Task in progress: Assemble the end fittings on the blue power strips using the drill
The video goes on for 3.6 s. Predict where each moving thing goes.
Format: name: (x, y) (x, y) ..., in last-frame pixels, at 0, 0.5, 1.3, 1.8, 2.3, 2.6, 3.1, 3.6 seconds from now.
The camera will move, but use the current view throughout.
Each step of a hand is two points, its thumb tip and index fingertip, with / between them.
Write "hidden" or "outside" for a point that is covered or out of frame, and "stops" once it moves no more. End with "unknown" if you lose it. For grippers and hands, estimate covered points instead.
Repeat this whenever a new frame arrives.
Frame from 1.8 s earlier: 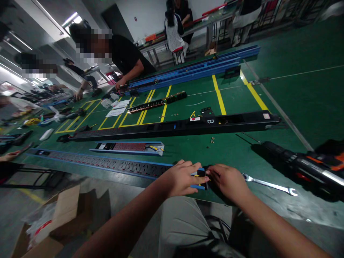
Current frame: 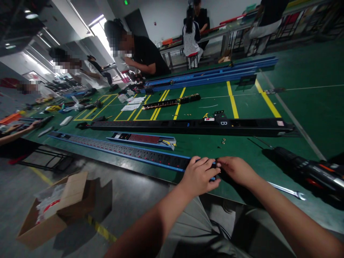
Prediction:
left hand: (221, 181)/(220, 171) (219, 184)/(220, 172) (212, 181)/(220, 172) (220, 183)/(220, 172) (220, 171)/(220, 164) (222, 172)/(220, 165) (232, 174)/(234, 173) (242, 207)/(252, 211)
right hand: (220, 164)/(219, 169) (219, 164)/(218, 169) (218, 164)/(219, 169) (218, 163)/(218, 166) (217, 162)/(220, 169) (217, 163)/(218, 169) (233, 171)/(236, 179) (328, 186)/(305, 178)

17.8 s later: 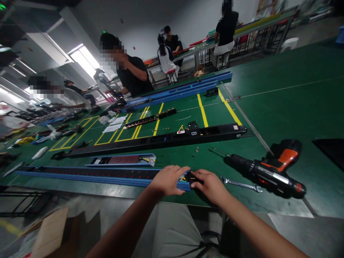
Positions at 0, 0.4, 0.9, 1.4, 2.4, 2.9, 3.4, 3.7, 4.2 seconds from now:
left hand: (184, 193)/(189, 169) (182, 190)/(190, 169) (179, 190)/(191, 173) (178, 190)/(191, 173) (180, 190)/(191, 175) (179, 189)/(191, 177) (178, 188)/(189, 176) (180, 193)/(189, 181) (178, 191)/(189, 181)
right hand: (191, 185)/(188, 176) (191, 183)/(190, 179) stops

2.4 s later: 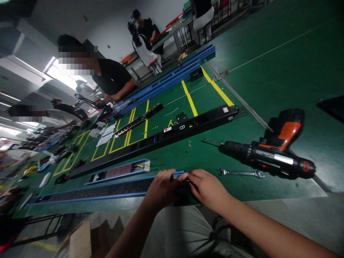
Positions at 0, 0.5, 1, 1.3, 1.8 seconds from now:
left hand: (178, 191)/(186, 174) (177, 191)/(185, 176) (175, 190)/(183, 176) (177, 195)/(183, 182) (176, 193)/(184, 182)

